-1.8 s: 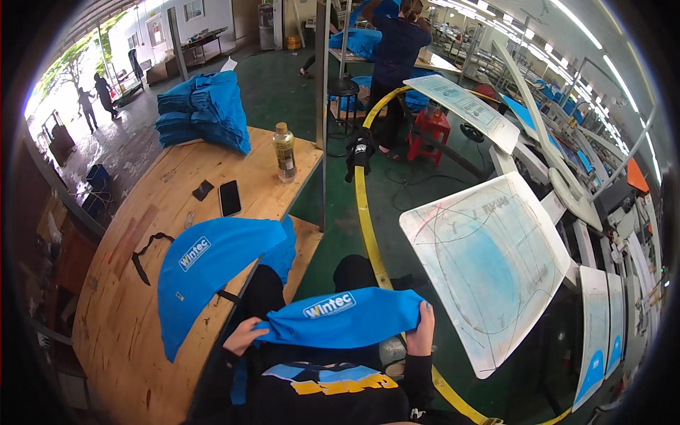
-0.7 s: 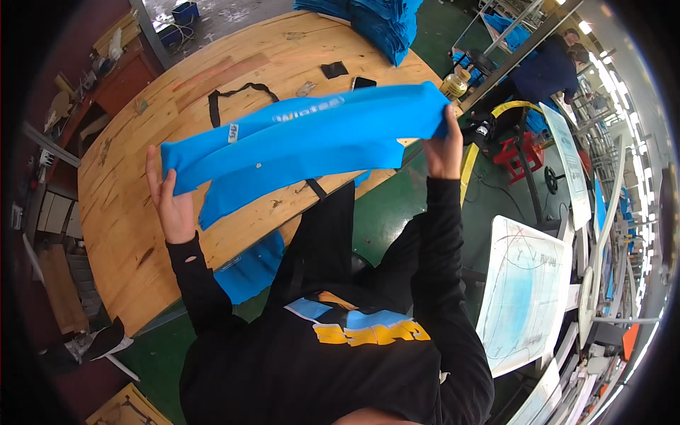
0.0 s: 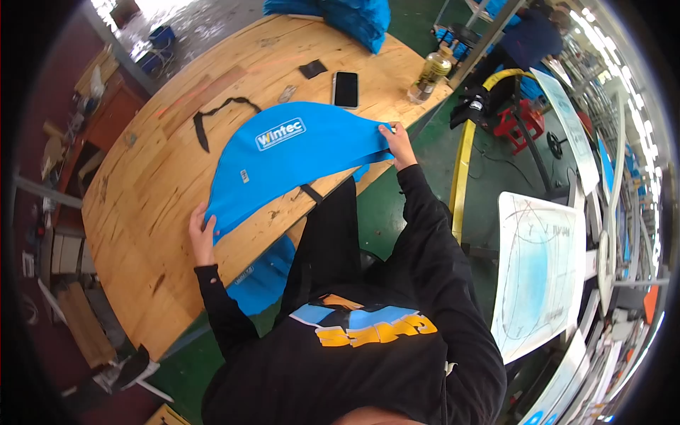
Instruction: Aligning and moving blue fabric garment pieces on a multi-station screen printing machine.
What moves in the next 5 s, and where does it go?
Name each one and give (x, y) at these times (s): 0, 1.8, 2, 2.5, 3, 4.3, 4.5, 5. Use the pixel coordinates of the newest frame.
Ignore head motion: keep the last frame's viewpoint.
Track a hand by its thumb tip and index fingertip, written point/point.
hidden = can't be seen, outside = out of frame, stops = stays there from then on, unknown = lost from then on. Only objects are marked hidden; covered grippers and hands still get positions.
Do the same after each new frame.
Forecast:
right hand: (384, 124)/(388, 125) (401, 224)/(406, 222) (401, 224)/(406, 222) (401, 224)/(406, 222) (402, 225)/(407, 223) (403, 226)/(408, 224) (402, 236)/(407, 233) (392, 268)/(396, 255)

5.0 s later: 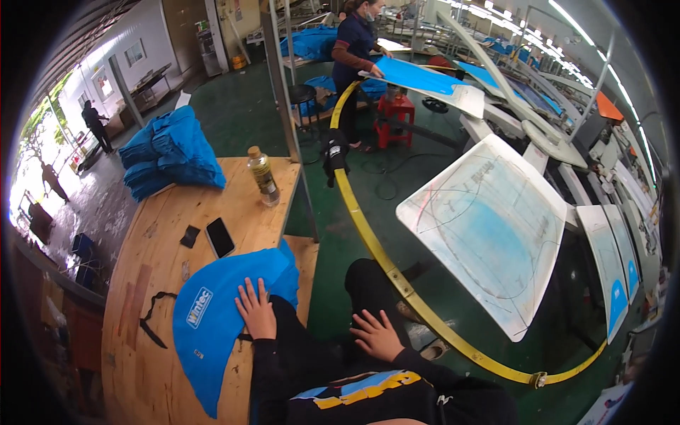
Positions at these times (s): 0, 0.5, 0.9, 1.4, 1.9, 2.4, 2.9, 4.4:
left hand: (272, 303)/(260, 279) (280, 290)/(271, 268) (285, 292)/(281, 272) (284, 293)/(283, 277) (291, 292)/(291, 277) (285, 294)/(288, 281) (283, 296)/(286, 284) (283, 297)/(278, 274)
right hand: (359, 341)/(355, 329) (348, 332)/(344, 322) (341, 332)/(339, 328) (332, 342)/(330, 339) (334, 339)/(331, 336) (332, 342)/(332, 341) (326, 345)/(326, 343) (326, 343)/(326, 342)

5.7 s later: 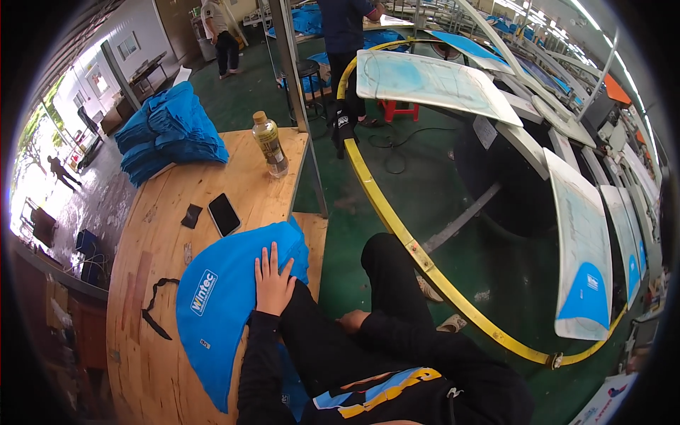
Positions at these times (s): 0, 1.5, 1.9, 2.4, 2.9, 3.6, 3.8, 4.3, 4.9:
blue Wintec fabric piece: (584, 297) (522, 212) (527, 209) (352, 338) (179, 338) (214, 309) (217, 303) (217, 298) (220, 297)
left hand: (293, 277)/(291, 260) (440, 177)/(443, 170) (456, 177)/(450, 177) (253, 355)/(260, 343) (157, 410)/(154, 396) (207, 387)/(209, 391) (212, 394)/(210, 396) (205, 359)/(192, 354) (222, 327)/(205, 315)
right hand: (339, 326)/(338, 323) (538, 270)/(545, 268) (537, 229)/(534, 233) (464, 251)/(447, 245) (256, 181)/(245, 183) (272, 220)/(276, 218) (282, 219)/(286, 217) (261, 237)/(257, 224) (302, 242)/(296, 226)

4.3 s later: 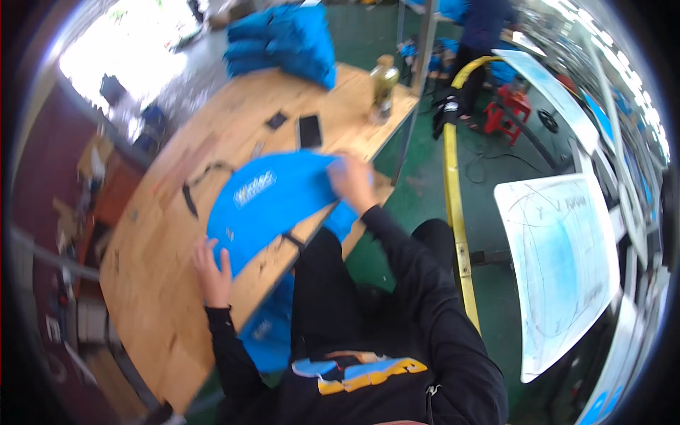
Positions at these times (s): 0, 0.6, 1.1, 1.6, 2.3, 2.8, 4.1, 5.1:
left hand: (221, 253)/(211, 243) (253, 232)/(243, 215) (320, 223)/(322, 202) (320, 221)/(324, 207) (317, 220)/(323, 208) (319, 223)/(325, 211) outside (352, 210)/(366, 185)
right hand: (334, 167)/(337, 155) (368, 192)/(370, 174) (406, 210)/(404, 207) (406, 204)/(404, 200) (391, 398)/(356, 382) (421, 236)/(427, 224) (409, 224)/(415, 221) (411, 225)/(418, 222)

